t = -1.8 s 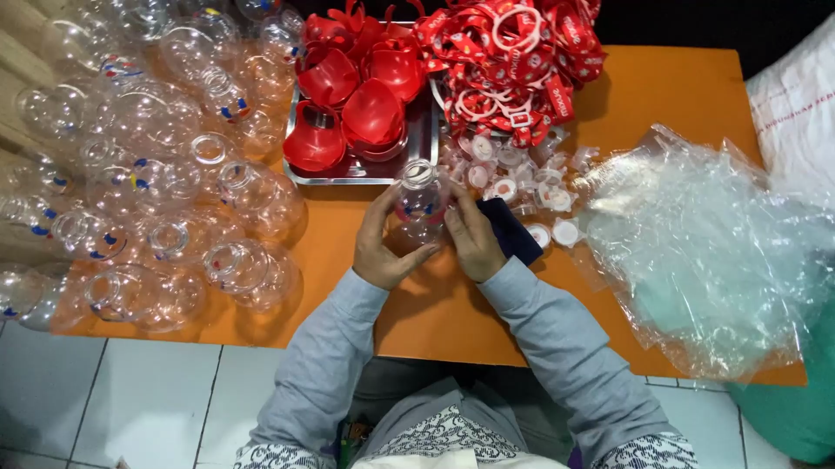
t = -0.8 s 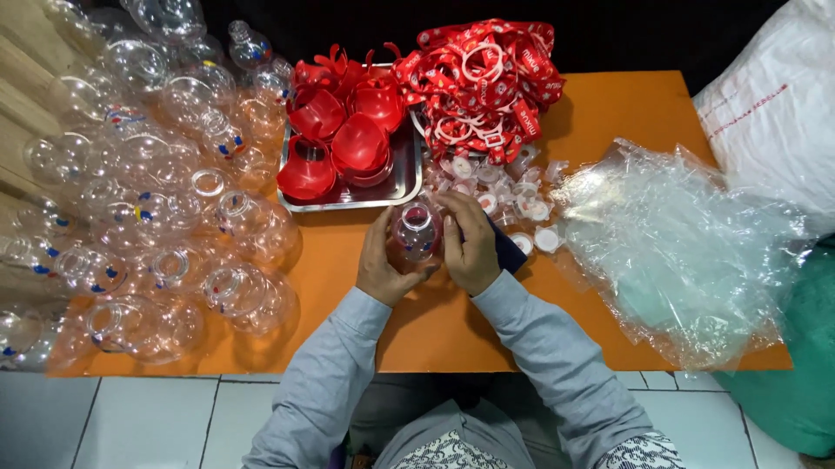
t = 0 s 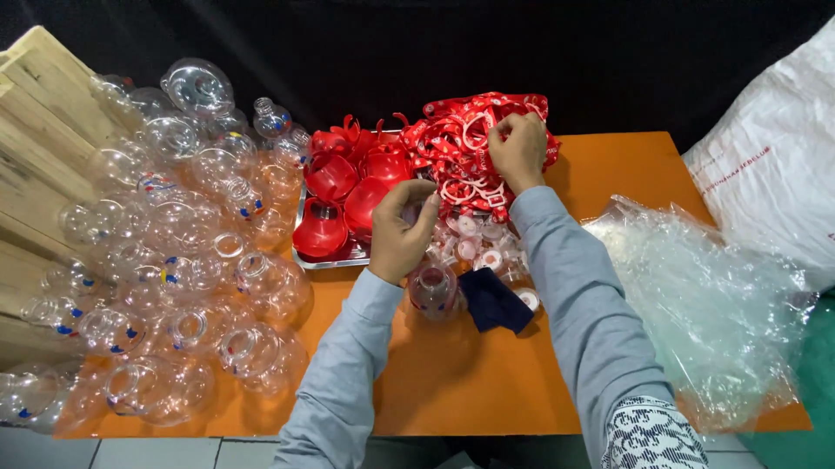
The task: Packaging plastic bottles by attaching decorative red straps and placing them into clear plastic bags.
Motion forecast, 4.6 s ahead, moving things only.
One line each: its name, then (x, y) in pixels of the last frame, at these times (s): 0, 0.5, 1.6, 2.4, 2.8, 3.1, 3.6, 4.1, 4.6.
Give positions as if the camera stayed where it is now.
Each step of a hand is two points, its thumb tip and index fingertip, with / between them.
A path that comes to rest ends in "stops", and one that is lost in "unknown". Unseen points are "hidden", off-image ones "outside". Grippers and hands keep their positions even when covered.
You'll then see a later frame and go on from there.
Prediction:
red lanyard strap with pink ring: hidden (490, 102) (519, 291) (523, 318) (508, 330) (509, 323) (521, 329) stops
left hand: (439, 198)/(437, 186) (418, 195)/(422, 187) (552, 236)/(529, 213) (535, 294)/(548, 254) (523, 320)/(535, 286) (529, 313)/(527, 291) (514, 300)/(511, 278) (523, 306)/(517, 276) (504, 304)/(504, 259)
right hand: (492, 130)/(498, 133) (508, 74)/(508, 87) (532, 298)/(528, 244) (579, 303)/(574, 303) (545, 320)/(542, 316) (551, 307)/(542, 304) (562, 291)/(546, 303) (534, 309)/(534, 305) (533, 319)/(531, 319)

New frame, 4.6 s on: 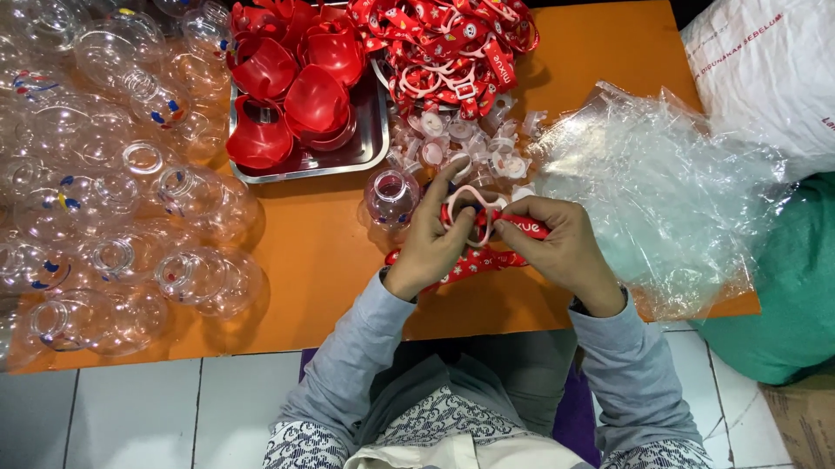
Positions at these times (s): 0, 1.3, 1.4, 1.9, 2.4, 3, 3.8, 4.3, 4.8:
red lanyard strap with pink ring: (479, 237) (497, 229) (496, 229) (502, 202) (488, 206) (417, 241) (468, 186) (479, 192) (454, 204)
left hand: (464, 209)/(465, 157) (493, 205)/(520, 131) (505, 200)/(530, 129) (382, 190)/(403, 127) (349, 204)/(348, 168) (446, 178)/(455, 148) (345, 198)/(355, 193) (413, 256)/(404, 236) (461, 264)/(428, 228)
right hand: (494, 224)/(493, 223) (529, 216)/(500, 178) (514, 205)/(510, 202) (587, 153)/(598, 192) (658, 153)/(640, 171) (437, 261)/(424, 225) (602, 94)/(561, 124) (569, 74)/(563, 124) (491, 123)/(496, 164)

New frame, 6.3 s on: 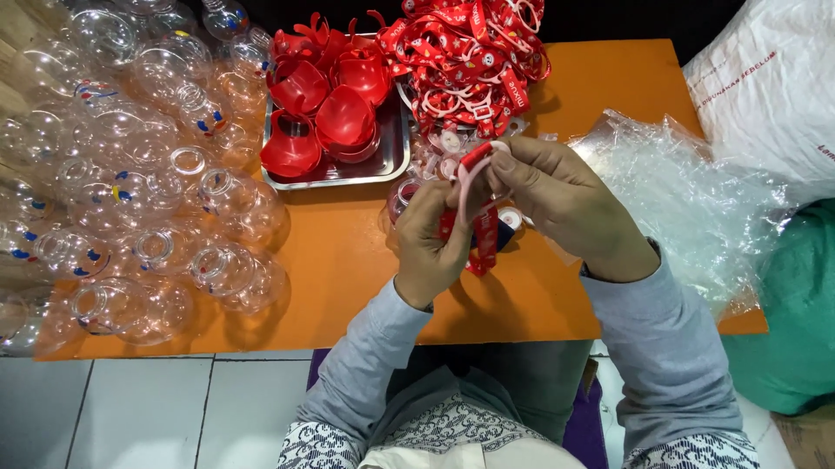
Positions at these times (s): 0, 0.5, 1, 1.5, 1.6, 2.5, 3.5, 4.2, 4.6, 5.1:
red lanyard strap with pink ring: (478, 208) (476, 209) (484, 203) (471, 173) (467, 182) (438, 225) (425, 226) (410, 245) (409, 245) (417, 251)
left hand: (466, 203)/(473, 207) (479, 200)/(473, 194) (491, 197)/(477, 117) (405, 158)/(420, 145) (414, 178)/(414, 155) (368, 206)/(394, 180) (399, 230)/(381, 192) (392, 191)/(393, 199) (386, 180)/(387, 186) (380, 192)/(382, 203)
right hand: (493, 151)/(478, 198) (489, 150)/(478, 189) (498, 130)/(486, 161) (506, 191)/(510, 148) (513, 199)/(504, 142) (492, 167)/(480, 166) (451, 196)/(448, 185) (421, 193)/(429, 198) (421, 182)/(424, 189) (443, 189)/(447, 204)

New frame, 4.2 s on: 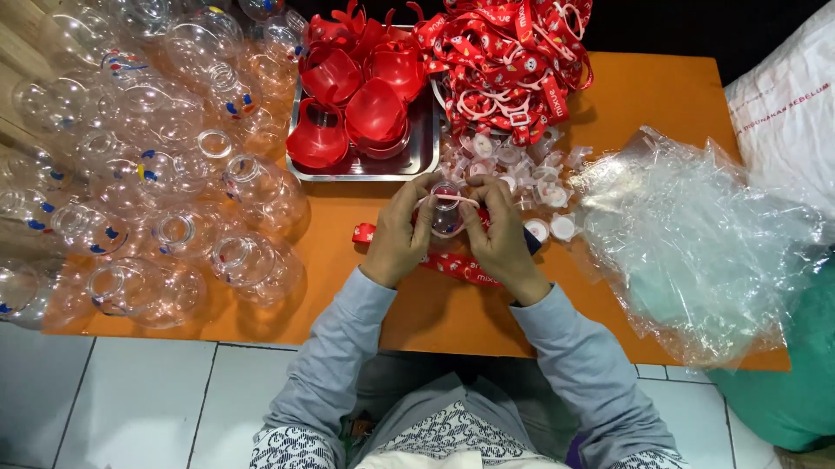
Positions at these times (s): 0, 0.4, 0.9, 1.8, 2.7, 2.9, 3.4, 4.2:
clear snowman-shaped plastic bottle: (446, 215) (446, 215) (446, 215) (456, 227) (459, 229) (458, 227) (476, 220) (488, 219)
left hand: (435, 197)/(434, 206) (427, 184)/(427, 190) (414, 194)/(415, 205) (403, 202)/(420, 209) (457, 264)/(436, 204) (456, 258)/(437, 197) (439, 225)/(444, 181) (402, 241)/(407, 201)
right hand: (463, 202)/(468, 207) (464, 190)/(465, 197) (478, 196)/(480, 212) (485, 210)/(481, 223) (483, 226)/(486, 229) (481, 224)/(484, 224) (442, 248)/(453, 170) (450, 247)/(470, 179)

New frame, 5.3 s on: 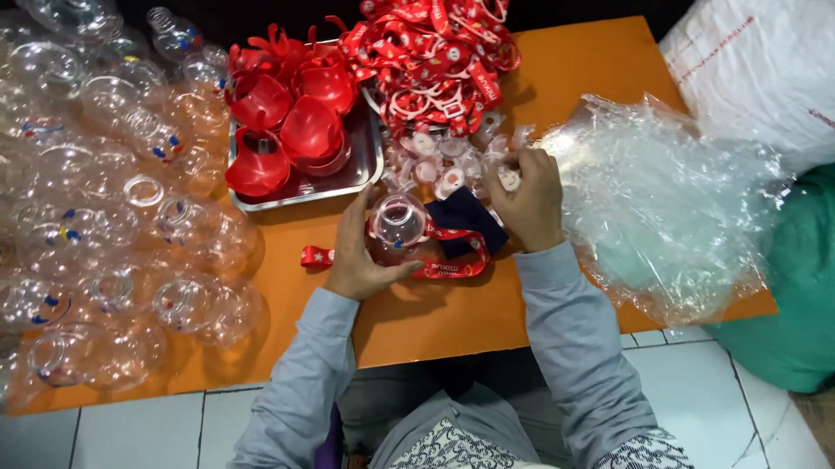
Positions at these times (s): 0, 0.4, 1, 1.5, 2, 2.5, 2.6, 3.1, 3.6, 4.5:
red lanyard strap with pink ring: (428, 258) (407, 263) (392, 267) stops
small white bottle cap: hidden hidden (412, 187) (392, 209) (407, 206) stops
left hand: (421, 267)/(368, 185) (434, 250)/(392, 182) (432, 250)/(404, 195) stops
right hand: (488, 168)/(503, 165) (477, 178)/(487, 177) (422, 196)/(433, 196) (393, 220)/(377, 184) (393, 224)/(405, 195) (402, 226)/(382, 194) (399, 226)/(390, 194) (394, 232)/(382, 192) (387, 229)/(379, 161) (389, 231)/(399, 154)

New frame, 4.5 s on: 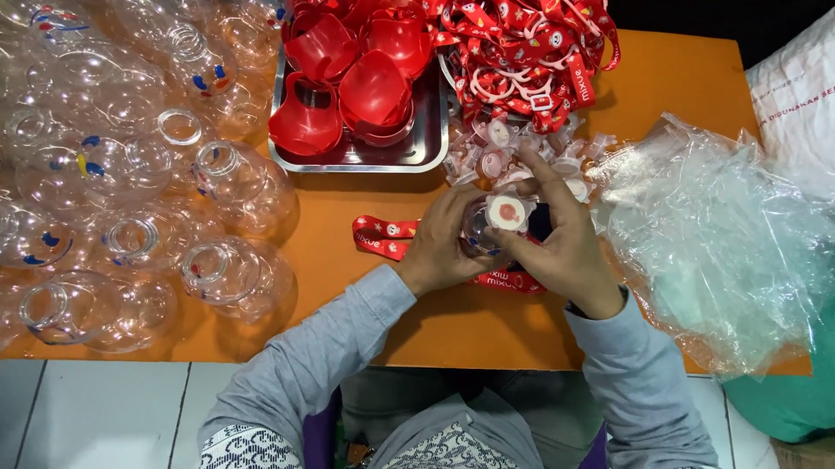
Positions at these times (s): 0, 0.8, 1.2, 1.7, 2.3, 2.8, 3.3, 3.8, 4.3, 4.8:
left hand: (509, 253)/(490, 197) (509, 255)/(491, 198) (512, 257)/(491, 200) (512, 257)/(488, 202) (512, 251)/(492, 200) (512, 251)/(493, 198) (513, 252)/(490, 198) (508, 249)/(487, 198) (512, 253)/(491, 197) (500, 288)/(487, 188)
right hand: (482, 233)/(519, 148) (486, 241)/(531, 148) (483, 233)/(521, 166) (491, 236)/(531, 159) (495, 233)/(533, 172) (491, 234)/(528, 165) (498, 225)/(530, 154) (488, 248)/(519, 163) (482, 236)/(516, 166) (504, 257)/(538, 175)

